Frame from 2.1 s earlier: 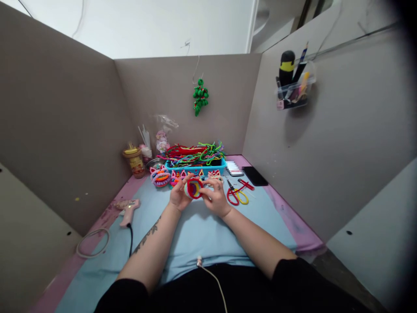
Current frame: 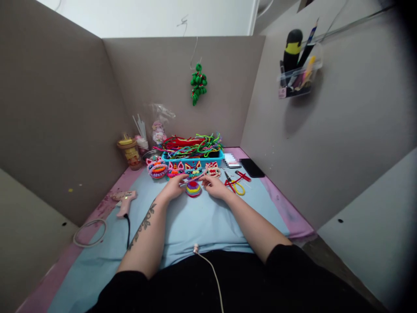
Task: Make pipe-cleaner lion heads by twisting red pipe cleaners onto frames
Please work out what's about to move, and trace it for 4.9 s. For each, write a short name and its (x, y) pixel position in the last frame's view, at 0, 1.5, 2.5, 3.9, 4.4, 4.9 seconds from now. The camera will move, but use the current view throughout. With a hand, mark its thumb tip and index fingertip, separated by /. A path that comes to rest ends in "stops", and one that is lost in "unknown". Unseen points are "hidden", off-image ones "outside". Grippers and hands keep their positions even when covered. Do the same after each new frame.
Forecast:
multicolored pipe-cleaner dome: (193, 189) (193, 186) (200, 178) stops
left hand: (187, 190)/(190, 177) (188, 192)/(188, 176) (194, 180)/(190, 169) (194, 178)/(187, 170) stops
right hand: (207, 188)/(198, 180) (198, 193)/(192, 179) (198, 184)/(198, 170) (197, 187)/(197, 169) stops

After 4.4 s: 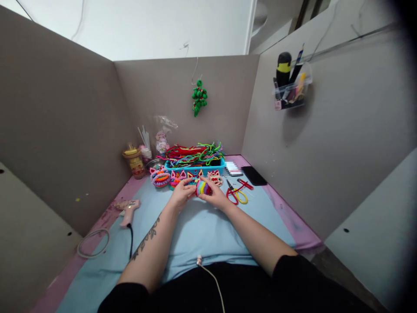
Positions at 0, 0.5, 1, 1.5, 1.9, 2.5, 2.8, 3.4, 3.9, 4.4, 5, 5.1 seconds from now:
right hand: (200, 196)/(200, 177) (200, 196)/(200, 177) (200, 196)/(200, 178) (199, 197)/(200, 178) (201, 192)/(203, 175) (202, 189)/(202, 178) (202, 190)/(202, 180) (204, 186)/(201, 181) (208, 183)/(208, 177) (207, 184)/(207, 177) (211, 182)/(212, 178) (210, 184)/(210, 179)

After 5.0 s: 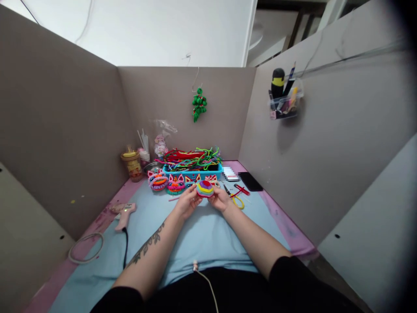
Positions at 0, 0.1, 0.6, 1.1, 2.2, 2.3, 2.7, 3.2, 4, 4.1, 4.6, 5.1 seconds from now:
multicolored pipe-cleaner dome: (205, 189) (205, 190) (201, 187) (202, 188) (197, 204) (197, 203) (198, 206) (195, 204) (195, 204) (195, 205) (194, 203) (190, 206)
pink pipe cleaner: (174, 200) (174, 200) (174, 200) (174, 200) (174, 200) (174, 200) (174, 200) (174, 200) (174, 200) (174, 200) (174, 200) (195, 192)
left hand: (198, 190)/(197, 185) (198, 191)/(197, 185) (195, 188)/(191, 183) (200, 193)/(197, 184) (193, 214)/(198, 196) (191, 213)/(196, 196) (191, 211)/(194, 198) (188, 211)/(194, 194) (190, 212)/(193, 197) (190, 212)/(192, 198) (196, 210)/(195, 196) (187, 191)/(185, 184)
right hand: (209, 187)/(209, 183) (208, 188)/(208, 184) (207, 189)/(208, 184) (207, 190)/(207, 184) (201, 209)/(196, 197) (203, 204)/(197, 194) (205, 203)/(198, 195) (207, 203)/(199, 199) (201, 206)/(196, 199) (200, 206)/(195, 198) (199, 206)/(194, 198) (208, 196)/(203, 184)

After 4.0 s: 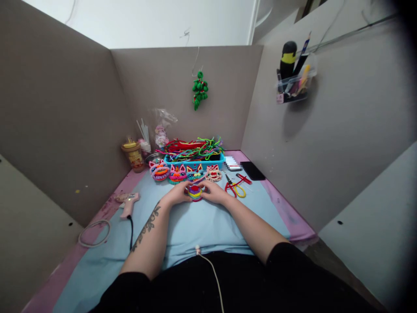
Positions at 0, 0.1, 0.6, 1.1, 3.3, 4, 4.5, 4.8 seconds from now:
pink pipe cleaner: (199, 180) (199, 180) (199, 180) (196, 182) (183, 173) (183, 180) (180, 192) (163, 193)
phone with a white screen: (232, 163) (232, 163) (232, 163) (232, 163) (227, 156) stops
left hand: (191, 201)/(194, 187) (192, 201)/(193, 187) (198, 198)/(196, 186) (188, 180)/(186, 174) (185, 177)/(187, 179) (183, 181)/(186, 183) (198, 187)/(201, 185) (184, 178)/(184, 175)
right hand: (202, 195)/(197, 188) (201, 195)/(196, 188) (200, 195)/(195, 187) (209, 185)/(204, 174) (233, 152)/(226, 151) (206, 187)/(204, 185) (215, 176)/(212, 176) (234, 178)/(233, 175)

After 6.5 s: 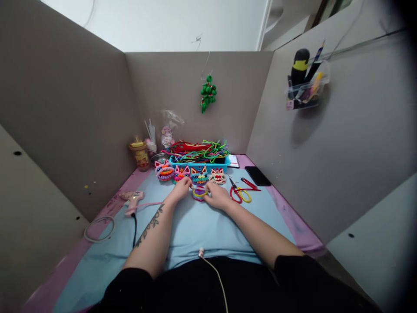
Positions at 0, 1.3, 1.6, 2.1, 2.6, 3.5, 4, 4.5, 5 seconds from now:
left hand: (191, 183)/(192, 186) (187, 183)/(188, 185) (189, 186)/(190, 187) (188, 183)/(188, 185) (187, 184)/(189, 186) (190, 183)/(191, 185) (189, 183)/(189, 186) (189, 182)/(189, 185) (200, 184)/(199, 182)
right hand: (204, 196)/(206, 191) (211, 190)/(208, 187) (209, 190)/(207, 187) (210, 190)/(209, 187) (204, 194)/(206, 191) (203, 196)/(206, 190) (210, 190)/(207, 184) (205, 189)/(205, 184) (205, 185)/(202, 183)

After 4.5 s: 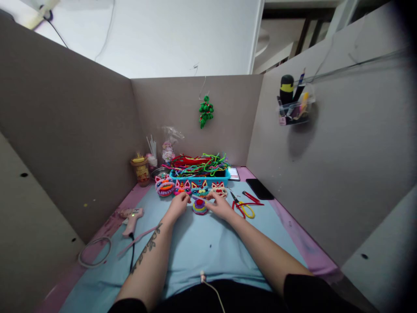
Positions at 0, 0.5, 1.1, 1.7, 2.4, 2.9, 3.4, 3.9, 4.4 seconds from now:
pink pipe cleaner: (176, 210) (182, 214) (184, 215) (184, 215) (184, 217) (184, 221) (185, 219) (188, 176) (199, 159)
left hand: (190, 197)/(190, 201) (201, 200)/(200, 198) (207, 201)/(205, 203) (207, 202)/(205, 201) (207, 203)/(205, 203) (207, 205)/(208, 204) (207, 206)/(207, 207) (186, 177)/(189, 176) (197, 162)/(199, 163)
right hand: (207, 204)/(206, 200) (207, 201)/(203, 198) (219, 193)/(228, 178) (207, 203)/(203, 198) (208, 204)/(205, 202) (211, 204)/(206, 202) (212, 201)/(208, 199) (242, 182)/(244, 180) (236, 184)/(237, 182)

